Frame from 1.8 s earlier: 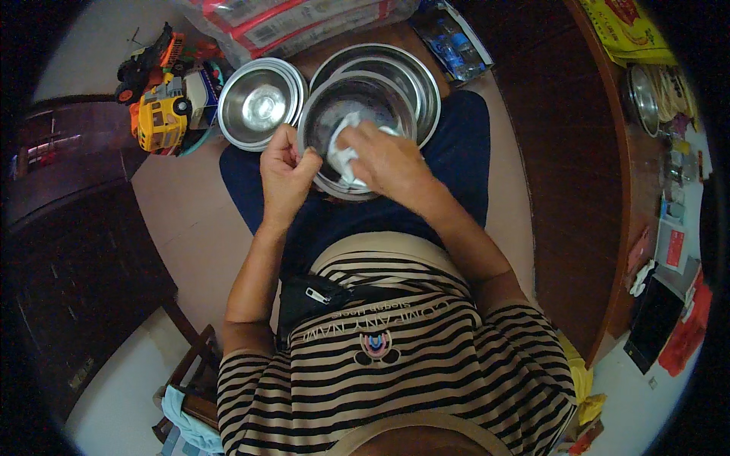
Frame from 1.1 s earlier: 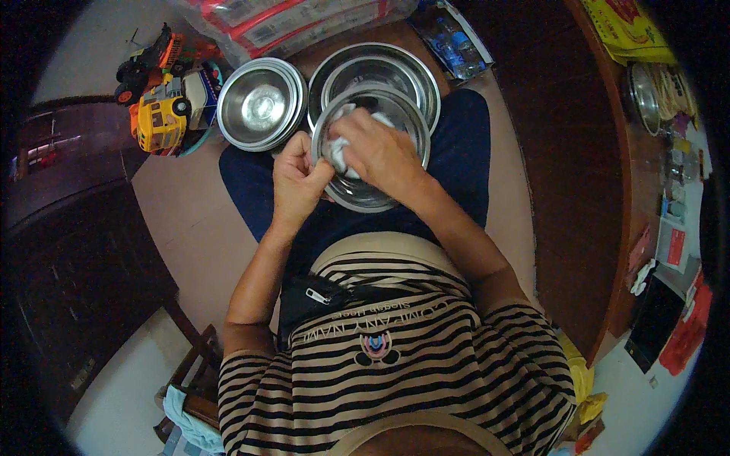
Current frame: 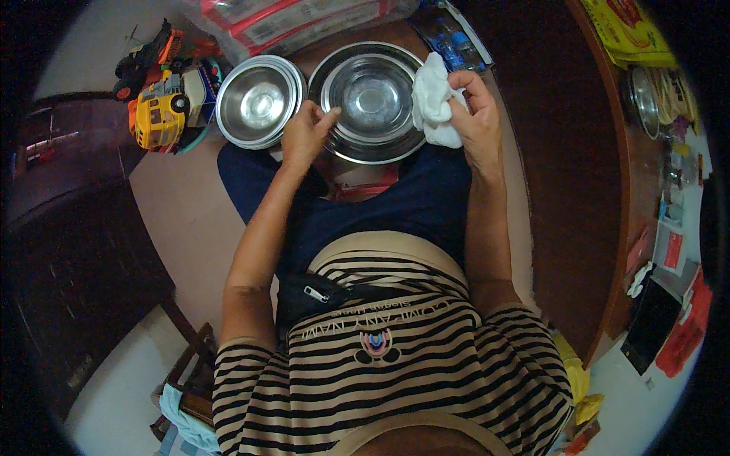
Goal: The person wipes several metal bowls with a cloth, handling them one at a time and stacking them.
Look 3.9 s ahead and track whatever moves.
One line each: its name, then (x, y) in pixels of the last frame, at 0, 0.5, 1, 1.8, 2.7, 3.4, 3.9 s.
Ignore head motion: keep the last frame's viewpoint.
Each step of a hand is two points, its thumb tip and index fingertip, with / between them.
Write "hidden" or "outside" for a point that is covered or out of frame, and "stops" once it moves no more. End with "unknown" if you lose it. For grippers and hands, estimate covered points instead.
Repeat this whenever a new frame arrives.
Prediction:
white cloth: (435, 100) (431, 103) (423, 106) (368, 121) (355, 129) (345, 158) (342, 158)
steel bowl: (257, 101) (258, 102) (245, 108) (355, 131) (367, 154) (356, 140) (356, 139)
left hand: (334, 111)/(319, 121) (233, 123)/(217, 130) (215, 123)/(216, 128) (319, 142)/(305, 155) (330, 158)/(324, 162) (316, 148)/(303, 158) (319, 146)/(307, 158)
right hand: (445, 98)/(443, 84) (442, 100)/(439, 87) (433, 104)/(430, 91) (380, 131)/(373, 118) (370, 133)/(362, 123) (360, 166)/(350, 157) (357, 165)/(349, 153)

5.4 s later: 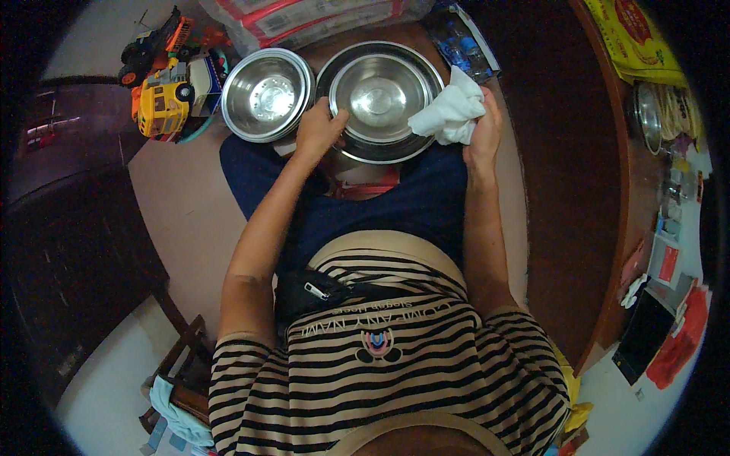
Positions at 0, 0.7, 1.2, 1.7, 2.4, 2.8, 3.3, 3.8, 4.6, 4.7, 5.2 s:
white cloth: (449, 109) (425, 147) (420, 147) (419, 145) (420, 144) (421, 145) (422, 142) (430, 130) (471, 133) (451, 141) (459, 134)
steel bowl: (379, 98) (374, 100) (378, 101) (377, 99) (382, 99) (379, 101) (355, 113) (215, 117) (232, 118) (237, 119) (296, 119)
shiny wide-rimmed steel bowl: hidden hidden hidden hidden hidden hidden hidden (378, 103) (467, 63) (435, 74) (453, 69)
left hand: (346, 109)/(333, 111) (337, 107)/(320, 116) (346, 106)/(328, 115) (342, 112)/(328, 115) (342, 114)/(328, 95) (327, 98)/(332, 103) (319, 117)/(319, 110) (209, 141)/(210, 131) (226, 144)/(232, 137) (231, 142)/(236, 135) (273, 137)/(276, 131)
right hand: (478, 99)/(468, 85) (423, 113)/(432, 105) (414, 113)/(428, 106) (416, 111)/(431, 103) (419, 110)/(431, 102) (420, 109)/(430, 101) (421, 99)/(425, 88) (426, 85)/(432, 82) (492, 100)/(486, 89) (473, 98)/(470, 85) (489, 97)/(494, 86)

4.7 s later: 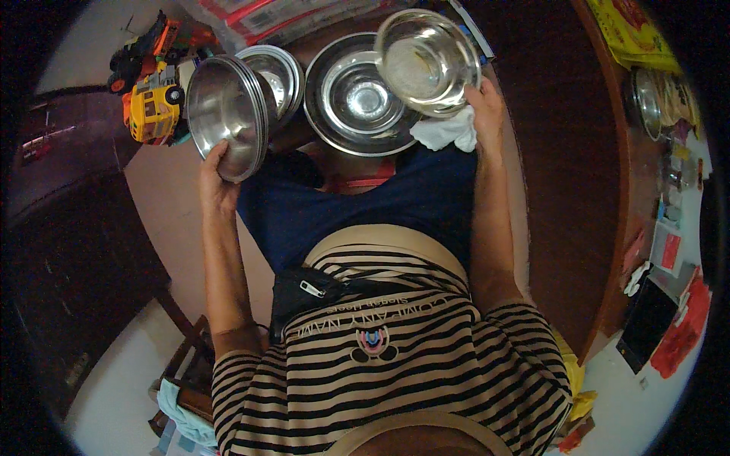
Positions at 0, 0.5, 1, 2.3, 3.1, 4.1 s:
white cloth: (446, 131) (454, 123) (411, 160) (448, 123) (427, 132) (409, 162)
steel bowl: (227, 119) (287, 115) (320, 158) (244, 104) (225, 106) (351, 130)
shiny wide-rimmed steel bowl: (427, 63) (445, 57) (360, 111) hidden hidden hidden
small steel bowl: (367, 97) (367, 97) hidden (443, 68) (413, 78) (362, 123)
left hand: (222, 142)/(227, 134) (264, 134)/(268, 128) (291, 152)/(296, 148) (226, 129)/(231, 130) (202, 125)/(204, 123) (313, 123)/(319, 115)
right hand: (467, 86)/(464, 73) (483, 84)/(489, 73) (393, 115)/(391, 92) (472, 90)/(470, 95) (445, 92)/(440, 99) (394, 119)/(399, 109)

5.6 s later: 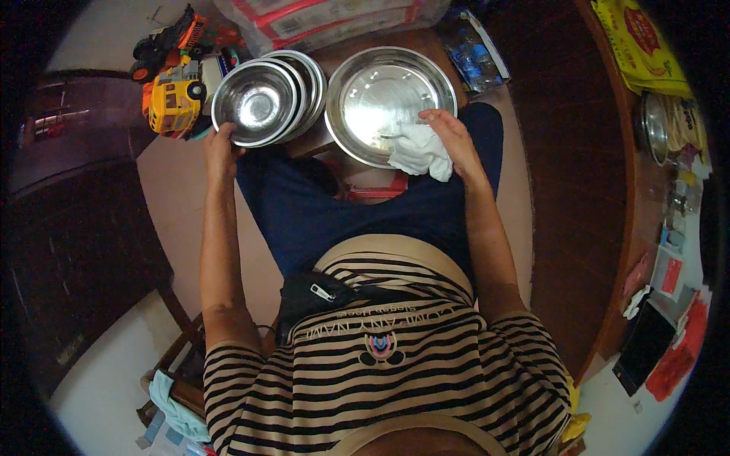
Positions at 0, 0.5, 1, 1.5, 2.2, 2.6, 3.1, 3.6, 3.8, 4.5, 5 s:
white cloth: (419, 150) (415, 133) (376, 145) (421, 96) (426, 93) (397, 122) (402, 71) (379, 122) (402, 84) (371, 135) (392, 112)
left hand: (232, 124)/(233, 120) (236, 111)/(231, 109) (243, 108)/(228, 107) (246, 116)/(229, 113) (331, 148)/(322, 145) (353, 132)/(352, 135) (350, 127)/(351, 131) (350, 125)/(352, 131) (350, 125)/(352, 131) (349, 124)/(349, 134) (350, 123)/(350, 129)
right hand: (431, 116)/(421, 116) (421, 115)/(422, 104) (383, 147)/(371, 133) (409, 118)/(406, 99) (417, 106)/(410, 83) (391, 146)/(377, 129) (382, 98)/(376, 76) (384, 142)/(364, 130) (395, 113)/(373, 97) (379, 131)/(373, 125) (388, 113)/(381, 104)

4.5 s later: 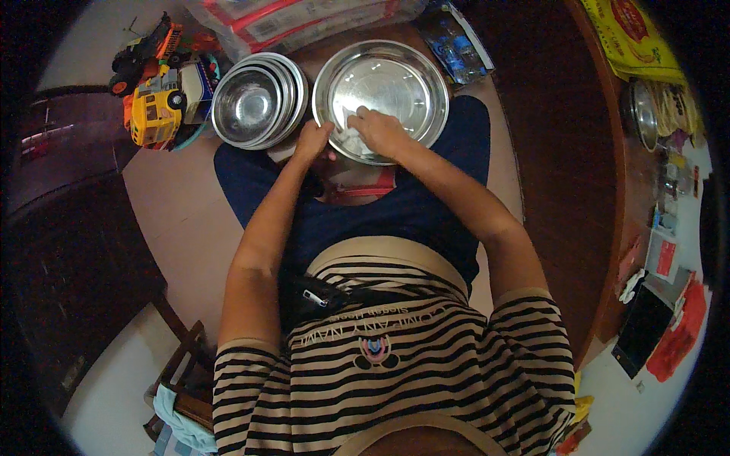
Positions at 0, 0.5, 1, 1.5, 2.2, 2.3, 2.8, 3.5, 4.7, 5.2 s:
white cloth: (355, 135) (375, 110) (381, 166) (395, 157) (359, 136) (313, 103) (283, 109) (277, 94) (265, 104) (265, 89)
left hand: (332, 125)/(333, 135) (333, 123)/(333, 129) (310, 141)/(311, 144) (217, 107)/(208, 93) (234, 115)/(228, 101) (234, 115)/(226, 102) (236, 116)/(222, 100) (237, 119)/(221, 104) (238, 116)/(222, 99) (241, 115)/(225, 98)
right hand: (362, 130)/(356, 124) (371, 111)/(364, 102) (381, 171)/(377, 159) (388, 170)/(391, 167) (358, 128)/(354, 110) (315, 108)/(314, 87) (261, 133)/(264, 133) (267, 137)/(266, 136) (262, 137)/(253, 130) (253, 119)/(248, 112)

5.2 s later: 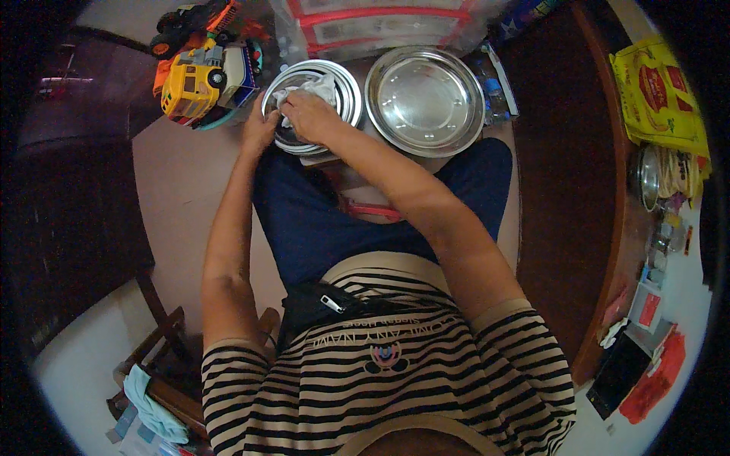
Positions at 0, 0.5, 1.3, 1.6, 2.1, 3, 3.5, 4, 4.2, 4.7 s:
white cloth: (310, 91) (307, 80) (309, 92) (315, 92) (306, 107) (317, 83) (312, 102) stops
right hand: (292, 118)/(288, 110) (298, 116)/(294, 107) (294, 125)/(290, 120) (308, 131)/(306, 126) (297, 140)/(294, 133) (305, 128)/(306, 116) (299, 138)/(299, 134) (294, 137)/(291, 131) (303, 137)/(304, 132) (296, 141)/(293, 134)

